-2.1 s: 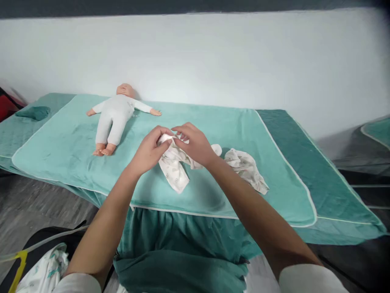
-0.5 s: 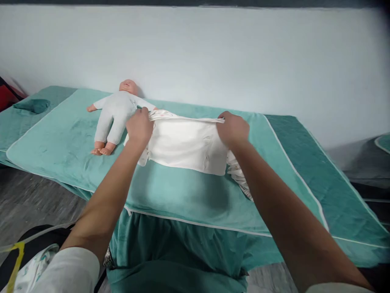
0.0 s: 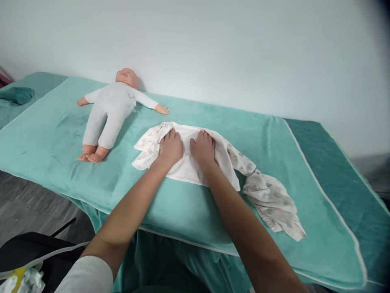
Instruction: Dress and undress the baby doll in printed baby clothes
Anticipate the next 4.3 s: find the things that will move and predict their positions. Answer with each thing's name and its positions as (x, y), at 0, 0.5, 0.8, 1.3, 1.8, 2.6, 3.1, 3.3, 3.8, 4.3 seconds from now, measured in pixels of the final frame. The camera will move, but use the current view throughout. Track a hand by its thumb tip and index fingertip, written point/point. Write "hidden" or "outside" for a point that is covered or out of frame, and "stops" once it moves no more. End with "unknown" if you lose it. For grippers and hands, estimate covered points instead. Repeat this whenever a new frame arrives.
printed long-sleeved baby shirt: (189, 156) (189, 144) (189, 143) (188, 145) (188, 145) (188, 145) (188, 145) (186, 145) stops
left hand: (180, 141)/(178, 135) (179, 125)/(174, 115) (180, 125)/(174, 118) (180, 127)/(174, 122) (181, 127)/(174, 122) (180, 127)/(174, 121) (149, 140)/(148, 129) (140, 137)/(139, 136) (131, 141)/(129, 130) (144, 135)/(145, 132)
right hand: (194, 139)/(201, 131) (196, 130)/(204, 119) (196, 130)/(203, 122) (195, 130)/(201, 123) (195, 130)/(201, 123) (196, 130)/(200, 124) (193, 134)/(190, 129) stops

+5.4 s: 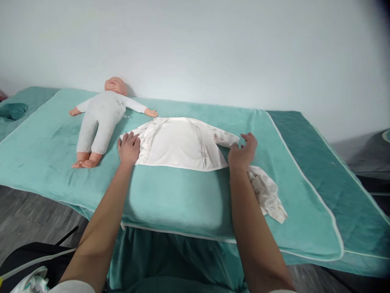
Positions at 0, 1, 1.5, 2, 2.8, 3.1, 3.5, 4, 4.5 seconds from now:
baby doll with white body: (106, 111) (106, 111) (106, 111) (107, 115) (167, 131) (185, 141) (186, 145) (188, 139) (188, 139)
printed long-sleeved baby shirt: (180, 144) (178, 144) (178, 144) (178, 144) (178, 144) (178, 144) (178, 144) (178, 144) (143, 151)
left hand: (138, 138)/(139, 135) (138, 140)/(138, 134) (98, 137)/(91, 125) (90, 121)/(95, 119) (156, 138)/(151, 125) (177, 151)/(170, 139) (166, 149)/(167, 144) (163, 151)/(166, 147) (163, 146)/(169, 142)
right hand: (235, 146)/(240, 134) (219, 141)/(220, 136) (140, 112)/(145, 106) (112, 89)/(120, 92) (168, 93)/(177, 92) (188, 110)/(193, 104) (178, 117)/(177, 113) (146, 133)/(149, 129) (146, 138)/(151, 134)

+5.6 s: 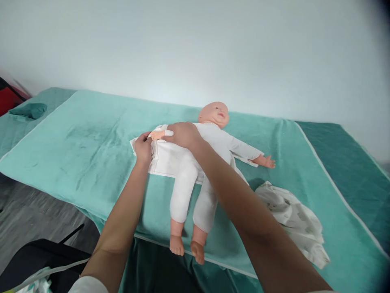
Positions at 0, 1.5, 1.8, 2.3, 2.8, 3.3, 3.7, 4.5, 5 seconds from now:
baby doll with white body: (204, 155) (203, 152) (202, 152) (190, 150) stops
printed long-sleeved baby shirt: hidden (168, 158) (167, 154) (162, 147) (164, 142) (172, 133) (177, 141) (178, 142) (181, 145)
right hand: (163, 137)/(169, 137) (235, 136)/(232, 137) (225, 137)/(227, 133) (209, 140)/(209, 134) (209, 141)/(208, 135) (209, 141)/(208, 135) (212, 140)/(210, 136) (217, 138)/(213, 140) (218, 138)/(214, 140)

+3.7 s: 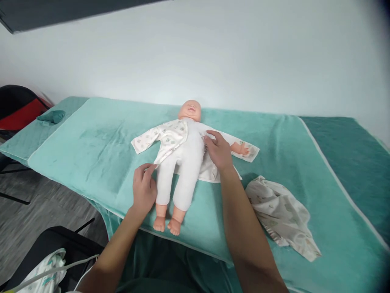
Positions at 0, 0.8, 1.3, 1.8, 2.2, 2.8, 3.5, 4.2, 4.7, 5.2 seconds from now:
baby doll with white body: (185, 148) (185, 148) (185, 148) (185, 148) (185, 148) (185, 148) (186, 146) (183, 144) (180, 144) (172, 142)
printed long-sleeved baby shirt: (175, 138) (174, 139) (175, 141) (176, 147) (177, 146) (178, 147) (207, 159) (209, 162) (208, 158) (208, 154)
left hand: (150, 176)/(158, 164) (154, 161)/(160, 156) (159, 158)/(161, 157) (150, 152)/(146, 142) (133, 141)/(132, 131) (140, 142)/(143, 131) (208, 134)/(213, 121) (213, 127)/(227, 123) (208, 128)/(221, 127) (205, 129)/(210, 126)
right hand: (206, 137)/(205, 134) (210, 135)/(207, 137) (210, 134)/(208, 137) (211, 135)/(209, 136) (212, 136)/(209, 137) (247, 136)/(249, 134) (251, 131)/(249, 126) (217, 142)/(221, 144) unknown

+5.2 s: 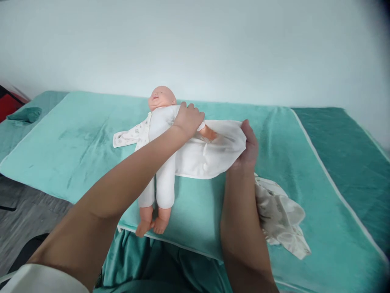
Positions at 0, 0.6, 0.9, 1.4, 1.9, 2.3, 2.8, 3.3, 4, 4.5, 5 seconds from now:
baby doll with white body: (161, 140) (167, 146) (167, 146) (167, 146) (167, 146) (167, 146) (167, 146) (167, 146) (167, 146) (170, 134) (170, 133)
printed long-sleeved baby shirt: (198, 152) (188, 147) (174, 144) (174, 141) (174, 141) (171, 144) (166, 143) (166, 142) (172, 143) (173, 130) (175, 129)
left hand: (194, 125)/(199, 122) (188, 117)/(193, 118) (167, 111)/(169, 112) (154, 146)/(158, 138) (137, 149)/(129, 137) (137, 152)/(126, 136) (134, 153)/(124, 139) (131, 152)/(126, 142) (141, 148)/(144, 143) unknown
right hand: (244, 117)/(224, 124) (192, 152)/(193, 124) (187, 154)/(180, 135) (191, 138)/(190, 139) (205, 137)/(205, 147) (186, 148)/(189, 150) (166, 171)/(168, 161) (173, 169)/(172, 172) (196, 145)/(197, 150) (190, 146)/(189, 135) (191, 148)/(197, 131)

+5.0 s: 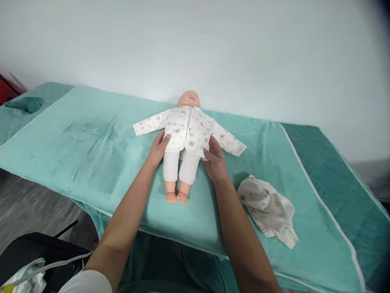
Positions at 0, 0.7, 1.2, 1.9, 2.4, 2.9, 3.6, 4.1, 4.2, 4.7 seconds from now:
printed footed baby pants: (268, 208) (268, 208) (268, 208) (268, 208) (268, 208) (254, 202) (137, 209) (14, 253) hidden hidden
right hand: (203, 149)/(207, 135) (236, 143)/(241, 140) (239, 145)/(254, 140) (251, 146)/(260, 138) (252, 186)/(256, 175) (251, 207)/(256, 198) (139, 198)/(127, 177) unknown

